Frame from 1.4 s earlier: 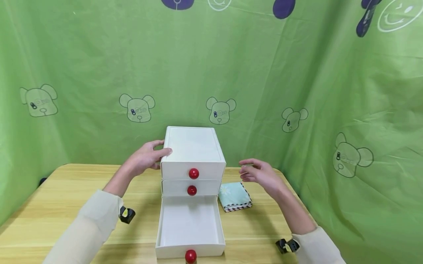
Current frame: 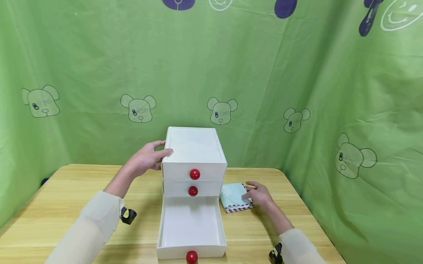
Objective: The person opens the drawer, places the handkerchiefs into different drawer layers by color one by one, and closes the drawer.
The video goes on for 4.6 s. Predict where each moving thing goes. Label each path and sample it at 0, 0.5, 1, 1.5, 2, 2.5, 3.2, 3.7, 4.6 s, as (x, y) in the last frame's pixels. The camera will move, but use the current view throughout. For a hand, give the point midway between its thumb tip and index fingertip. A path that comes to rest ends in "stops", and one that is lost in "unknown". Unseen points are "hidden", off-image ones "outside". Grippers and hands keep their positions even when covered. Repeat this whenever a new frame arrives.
folded light blue handkerchief: (237, 197) (236, 197) (236, 196) (237, 196) (236, 196) (235, 195) (234, 193) (236, 194) (220, 210)
right hand: (255, 188) (255, 192) (255, 195) (256, 194) (257, 192) (255, 187) (255, 185) (257, 185) (241, 196)

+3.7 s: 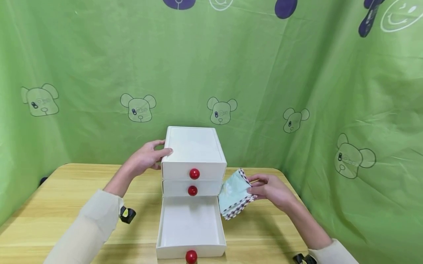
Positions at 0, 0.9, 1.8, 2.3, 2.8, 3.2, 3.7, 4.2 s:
folded light blue handkerchief: (236, 194) (219, 209) (198, 216) (194, 218) (190, 221) (189, 222) (190, 223) (193, 221)
right hand: (256, 185) (240, 196) (219, 207) (216, 209) (216, 211) (215, 212) (216, 210) (217, 203)

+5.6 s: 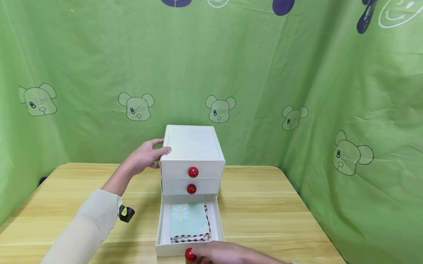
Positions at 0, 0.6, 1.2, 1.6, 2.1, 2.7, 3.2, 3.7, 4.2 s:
white drawer with red knob: (189, 247) (189, 247) (189, 239) (188, 229) (188, 220) (188, 208) (188, 201) stops
right hand: (202, 256) (199, 255) (199, 247) (199, 236) (198, 224) (198, 210) (199, 203) stops

